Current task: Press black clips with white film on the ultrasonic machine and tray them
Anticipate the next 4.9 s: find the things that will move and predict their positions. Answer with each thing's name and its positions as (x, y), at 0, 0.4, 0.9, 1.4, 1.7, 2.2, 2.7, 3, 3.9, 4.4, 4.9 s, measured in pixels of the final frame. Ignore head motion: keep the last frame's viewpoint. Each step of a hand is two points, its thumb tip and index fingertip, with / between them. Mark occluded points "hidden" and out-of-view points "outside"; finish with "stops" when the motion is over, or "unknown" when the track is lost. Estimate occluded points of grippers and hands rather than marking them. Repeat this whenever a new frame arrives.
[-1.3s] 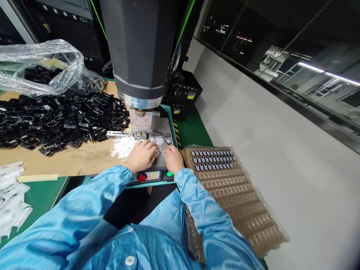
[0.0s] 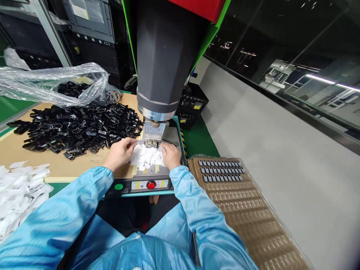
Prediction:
black clip: hidden hidden hidden hidden (98, 153) (106, 155) (107, 158) (137, 144) (150, 141) stops
black clip: hidden hidden hidden hidden (117, 147) (116, 153) (136, 148) (157, 142) (154, 141) stops
left hand: (135, 144)/(136, 143) (149, 146)/(154, 144) (148, 151)/(151, 146) (98, 154)/(95, 147) (100, 154)/(99, 150) (106, 157)/(106, 153) (107, 161)/(111, 158) (139, 146)/(141, 143) (121, 178)/(119, 159) (118, 182)/(120, 161) (122, 180)/(121, 161)
right hand: (163, 147)/(159, 145) (154, 149)/(151, 142) (155, 149)/(151, 142) (121, 148)/(115, 141) (121, 147)/(116, 146) (114, 156)/(117, 151) (141, 150)/(134, 146) (159, 145)/(157, 141) (180, 178)/(180, 162) (179, 181)/(179, 165) (167, 164)/(167, 154)

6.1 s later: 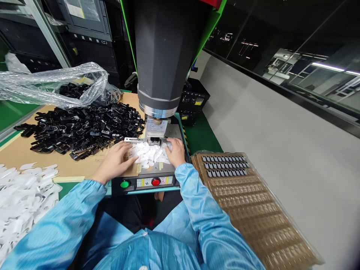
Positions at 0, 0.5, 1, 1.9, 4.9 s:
black clip: (153, 140) (152, 140) (151, 167) (148, 176) hidden
black clip: (157, 140) (157, 140) (165, 168) (163, 175) hidden
white film piece: hidden hidden (151, 169) (148, 179) hidden
white film piece: hidden hidden (162, 168) (163, 178) hidden
left hand: (137, 157)/(134, 147) (155, 140)/(154, 137) (153, 176)/(149, 166) (148, 176)/(150, 171) (104, 175)/(100, 179)
right hand: (166, 147)/(166, 141) (156, 140)/(159, 134) (161, 172)/(164, 165) (163, 175)/(163, 168) (226, 157)/(224, 154)

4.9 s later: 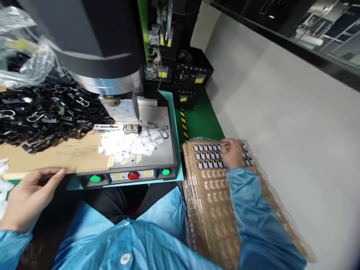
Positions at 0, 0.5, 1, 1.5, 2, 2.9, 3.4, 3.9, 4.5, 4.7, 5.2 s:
black clip: hidden hidden hidden hidden hidden hidden hidden (87, 144) (71, 148) (79, 147) (117, 126)
black clip: hidden hidden hidden hidden hidden hidden hidden hidden (92, 142) (125, 132) (137, 126)
white film piece: hidden hidden (104, 144) (87, 137) (122, 125) hidden hidden hidden hidden hidden hidden
white film piece: hidden hidden (154, 149) (156, 144) (141, 127) hidden hidden hidden hidden hidden hidden
left hand: (64, 170)/(65, 172) (81, 165)/(82, 162) (105, 148)/(101, 145) (93, 143)/(90, 141) (121, 128)/(124, 128) (133, 133)/(133, 123) (60, 138)/(54, 134) (82, 146)/(86, 146) (70, 148)/(71, 148) (78, 152)/(79, 151) (117, 128)/(121, 124)
right hand: (224, 146)/(222, 141) (148, 156)/(147, 151) (151, 150)/(150, 150) (152, 144)/(152, 144) (143, 128)/(139, 125) (137, 133)/(135, 126) (138, 131)/(136, 125) (119, 135)/(119, 131) (95, 145)/(93, 142) (126, 135)/(125, 131) (137, 130)/(135, 124)

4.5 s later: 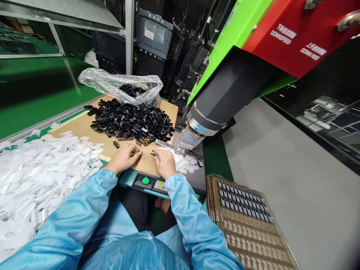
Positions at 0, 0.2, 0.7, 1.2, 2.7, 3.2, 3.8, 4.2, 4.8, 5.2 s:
black clip: (138, 152) (140, 153) (172, 148) (179, 151) hidden hidden (179, 149) (179, 149) (180, 150) (177, 160)
black clip: (154, 154) (177, 154) (183, 152) (183, 153) hidden hidden (183, 151) (183, 151) (184, 152) (186, 164)
left hand: (140, 153)/(137, 153) (140, 157)/(138, 156) (173, 150)/(173, 147) (181, 154)/(179, 150) (144, 179)/(149, 159) (145, 179)/(149, 159) (145, 179)/(150, 159) (161, 164)/(159, 154) (185, 153)/(183, 149) (178, 166)/(175, 158)
right hand: (156, 157)/(154, 154) (178, 157)/(176, 153) (183, 155)/(182, 150) (184, 156)/(183, 150) (175, 171)/(176, 161) (178, 169)/(178, 161) (179, 169)/(180, 163) (186, 159)/(188, 154) (183, 150)/(185, 146) (185, 167)/(184, 160)

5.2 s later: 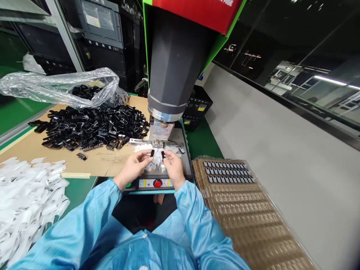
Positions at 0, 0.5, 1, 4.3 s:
black clip: (152, 153) (153, 169) (149, 171) (252, 188)
black clip: (163, 154) (158, 169) (163, 169) (256, 187)
white film piece: hidden (153, 170) (146, 172) hidden
left hand: (153, 158)/(152, 152) (154, 176)/(152, 167) (146, 172)/(150, 166) unknown
right hand: (163, 157)/(161, 151) (156, 174)/(158, 165) (163, 170)/(163, 161) (215, 166)/(213, 162)

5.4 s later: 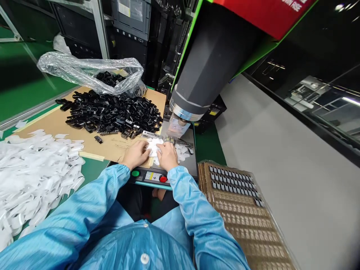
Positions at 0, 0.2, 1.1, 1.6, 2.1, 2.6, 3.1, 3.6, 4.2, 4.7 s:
white film piece: hidden hidden (151, 143) (150, 148) (147, 145) (163, 138) hidden hidden hidden hidden
white film piece: hidden hidden (177, 152) (184, 155) (187, 155) (181, 146) hidden hidden hidden hidden
left hand: (149, 149)/(148, 145) (149, 149)/(148, 144) (153, 147)/(151, 144) (151, 149)/(150, 149) (145, 149)/(145, 149) (161, 141)/(163, 142) (167, 144)/(169, 144) (168, 145)/(171, 142) (143, 144)/(143, 140) (144, 148)/(145, 145)
right hand: (158, 151)/(156, 145) (156, 149)/(154, 146) (178, 153)/(176, 151) (186, 158)/(182, 154) (188, 156)/(185, 151) (184, 149)/(182, 144) (178, 142)/(175, 141) (175, 143)/(175, 144) (174, 145)/(172, 140) (168, 146)/(172, 139)

